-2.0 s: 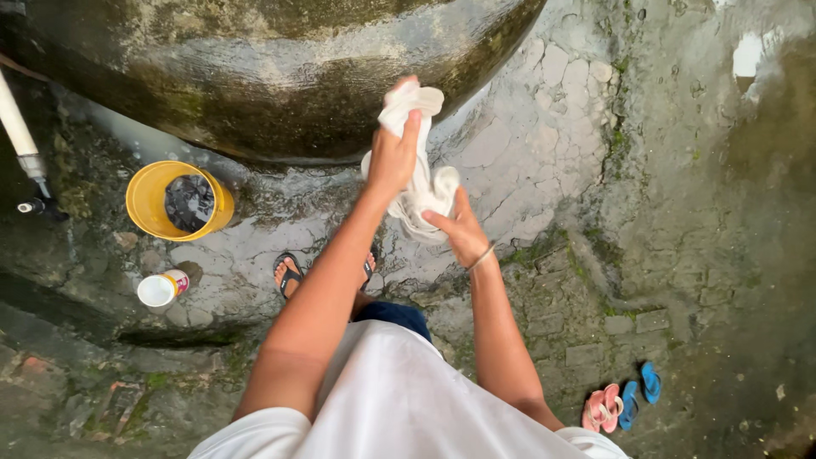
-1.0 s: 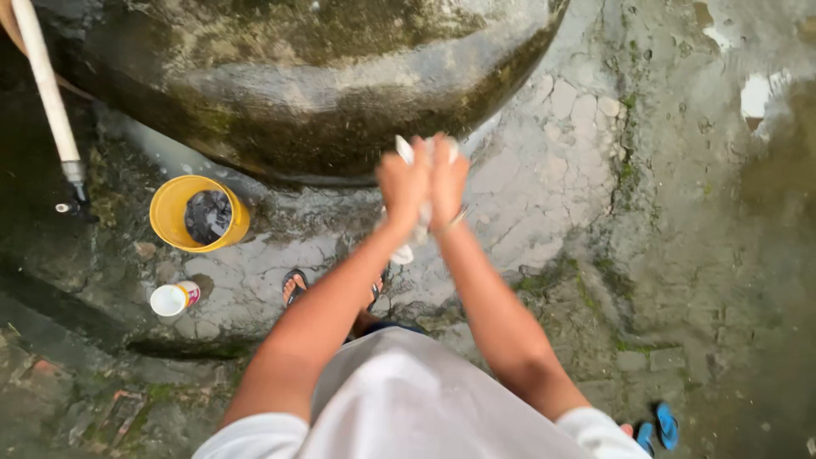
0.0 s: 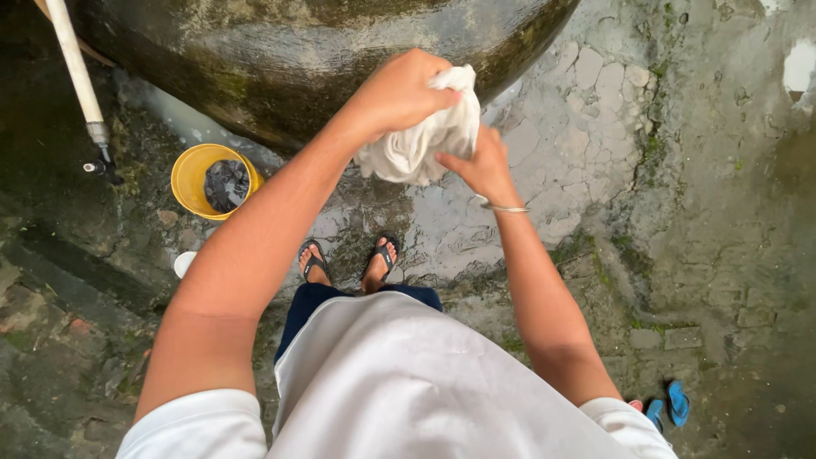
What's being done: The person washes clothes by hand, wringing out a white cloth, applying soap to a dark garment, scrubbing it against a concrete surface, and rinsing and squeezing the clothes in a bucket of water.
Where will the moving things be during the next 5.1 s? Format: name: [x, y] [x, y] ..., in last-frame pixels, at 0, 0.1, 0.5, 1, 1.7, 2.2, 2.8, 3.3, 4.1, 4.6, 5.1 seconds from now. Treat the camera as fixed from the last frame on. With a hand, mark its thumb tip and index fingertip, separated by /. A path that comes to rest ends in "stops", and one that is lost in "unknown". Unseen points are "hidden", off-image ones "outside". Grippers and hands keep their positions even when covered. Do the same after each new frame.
white cloth: [425, 134] [429, 128] [423, 131] [420, 174] [410, 158] [398, 174] [422, 166] [383, 175] [433, 163] [416, 160] [401, 179]
left hand: [454, 99]/[448, 93] [448, 87]/[442, 88] [470, 142]/[460, 133] [420, 120]/[432, 97] [456, 131]/[456, 144] [444, 110]/[444, 140] [365, 71]/[359, 115] [440, 138]/[437, 157] [434, 143]/[433, 142] [370, 127]/[382, 120] [413, 150]/[410, 146]
right hand: [443, 160]/[459, 124] [450, 155]/[452, 145] [482, 101]/[439, 114] [432, 125]/[410, 143] [503, 114]/[464, 127] [460, 107]/[450, 128] [483, 138]/[478, 148] [451, 88]/[443, 123] [465, 172]/[481, 125] [475, 130]/[462, 127] [435, 148]/[417, 151]

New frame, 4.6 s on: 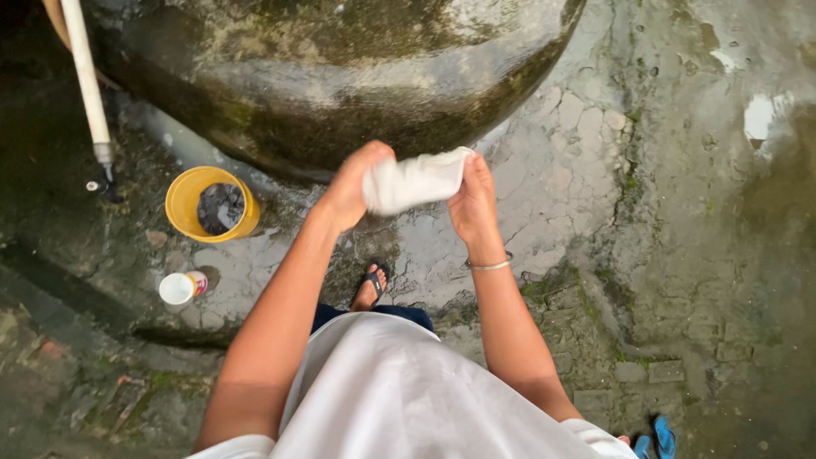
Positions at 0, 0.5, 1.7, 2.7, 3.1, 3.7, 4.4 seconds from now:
white cloth: [414, 181] [399, 198] [341, 224] [332, 165] [368, 186] [357, 153] [366, 161]
left hand: [373, 147]/[384, 142] [412, 171]/[410, 168] [383, 205]/[378, 223] [266, 106]/[279, 125] [363, 155]/[360, 160] [325, 165]/[331, 152] [369, 213]/[360, 197]
right hand: [471, 157]/[459, 153] [432, 172]/[415, 174] [402, 160]/[391, 189] [361, 138]/[343, 147] [387, 142]/[378, 163] [324, 173]/[329, 182] [417, 164]/[370, 159]

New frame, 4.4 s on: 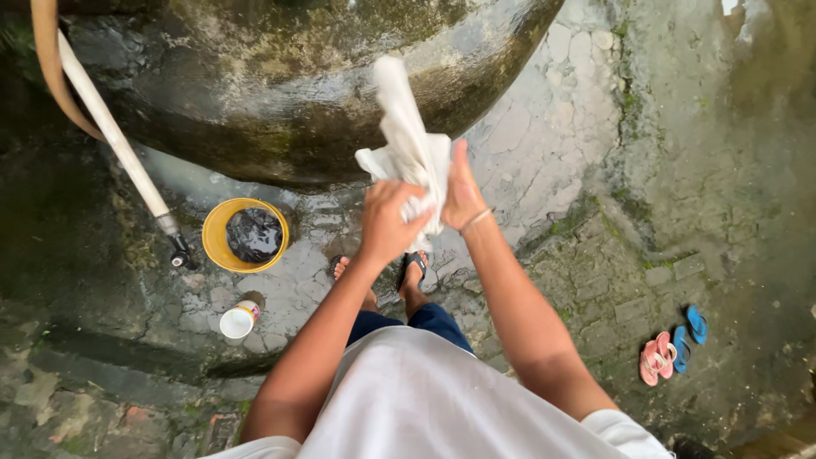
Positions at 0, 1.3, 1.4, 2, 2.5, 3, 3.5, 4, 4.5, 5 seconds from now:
white cloth: [411, 153] [437, 199] [432, 203] [390, 183] [353, 161] [372, 151] [421, 105] [452, 151] [452, 113] [445, 132]
left hand: [427, 204]/[415, 191] [433, 187]/[431, 165] [435, 182]/[435, 168] [347, 149]/[346, 148] [338, 110]/[343, 103] [326, 77]/[338, 102] [377, 43]/[371, 49] [427, 51]/[433, 80] [389, 13]/[413, 51] [514, 74]/[496, 92]
right hand: [462, 143]/[410, 149] [441, 200]/[441, 176] [438, 197]/[440, 173] [462, 159]/[456, 171] [371, 129]/[362, 152] [397, 168]/[398, 168] [508, 83]/[457, 80] [449, 75]/[437, 94] [506, 75]/[479, 85] [499, 47]/[467, 47]

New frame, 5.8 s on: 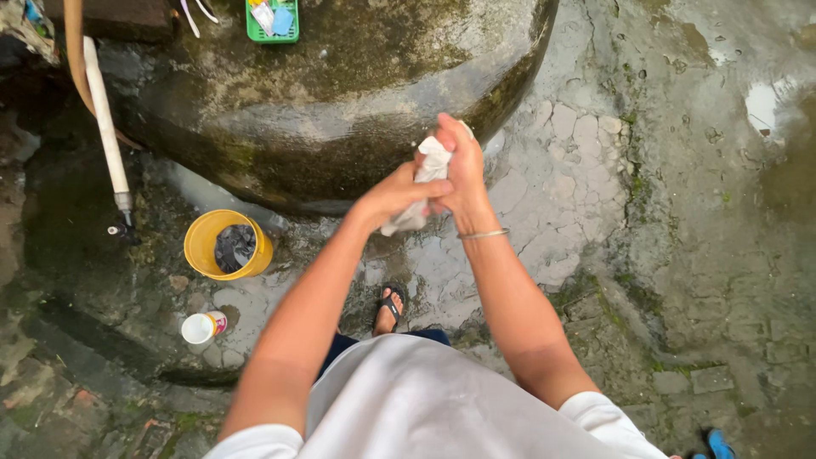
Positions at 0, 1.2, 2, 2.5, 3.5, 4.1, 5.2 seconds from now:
white cloth: [427, 176] [370, 121] [382, 194] [381, 244] [359, 155] [363, 148] [371, 158]
left hand: [448, 177]/[445, 146] [417, 98]/[410, 130] [357, 202]/[334, 176] [422, 212]/[415, 196] [368, 159]/[345, 155] [369, 158]/[348, 151] [368, 175]/[341, 164]
right hand: [453, 113]/[452, 140] [382, 179]/[382, 144] [398, 182]/[383, 146] [420, 180]/[398, 169] [405, 184]/[404, 198] [397, 151]/[392, 166] [407, 174]/[386, 179]

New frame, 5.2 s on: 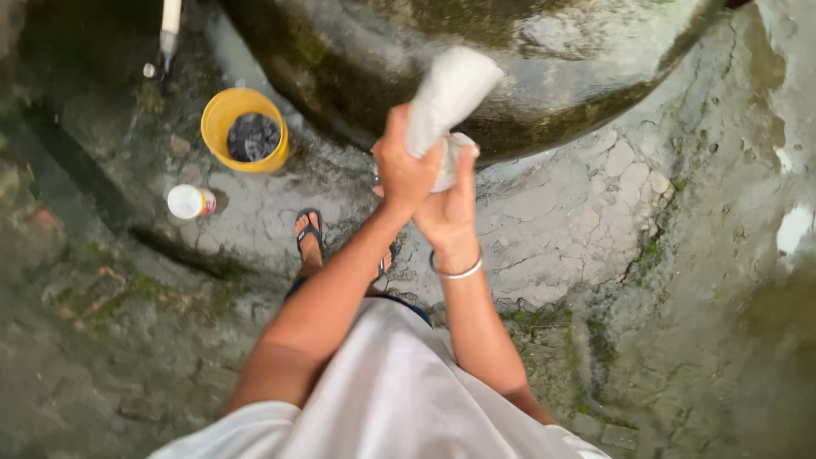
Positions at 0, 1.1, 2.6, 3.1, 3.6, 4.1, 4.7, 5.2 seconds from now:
white cloth: [442, 115] [320, 203] [202, 164] [226, 193] [344, 215] [202, 174] [302, 244] [284, 169]
left hand: [429, 130]/[409, 104] [384, 219]/[387, 204] [396, 170]/[398, 169] [420, 182]/[423, 187] [443, 231]/[433, 238] [384, 172]/[383, 177] [411, 221]/[408, 211] [322, 204]/[306, 193]
right hand: [469, 150]/[444, 143] [410, 241]/[403, 202] [384, 151]/[376, 169] [380, 189]/[403, 204] [396, 202]/[411, 208] [366, 167]/[351, 194] [347, 219]/[367, 221] [358, 157]/[361, 154]

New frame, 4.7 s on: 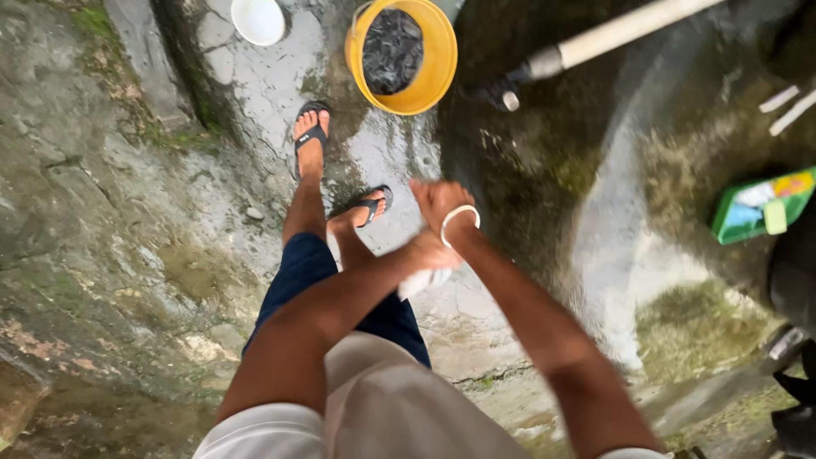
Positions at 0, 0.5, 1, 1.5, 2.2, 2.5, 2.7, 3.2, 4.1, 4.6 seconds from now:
white cloth: [427, 274] [398, 34] stops
dark grey striped shorts: [391, 51] [391, 51] [421, 76] [414, 50] [461, 131] [500, 171] [517, 247] outside outside [604, 287]
left hand: [460, 247]/[468, 239] [403, 137]/[399, 103] [412, 220]/[413, 205] [413, 226]/[415, 214] [446, 122]/[442, 118] [466, 162]/[461, 158] [470, 168]/[455, 169] [654, 367]/[652, 357] [804, 413]/outside [526, 238]/[532, 219]
right hand: [416, 188]/[427, 206] [446, 82]/[448, 78] [422, 89]/[435, 94] [385, 79]/[406, 70] [500, 196]/[495, 186] [483, 206]/[471, 190] [488, 254]/[486, 247] [595, 321]/[578, 297] [711, 419]/[731, 432] [519, 302]/[530, 296]

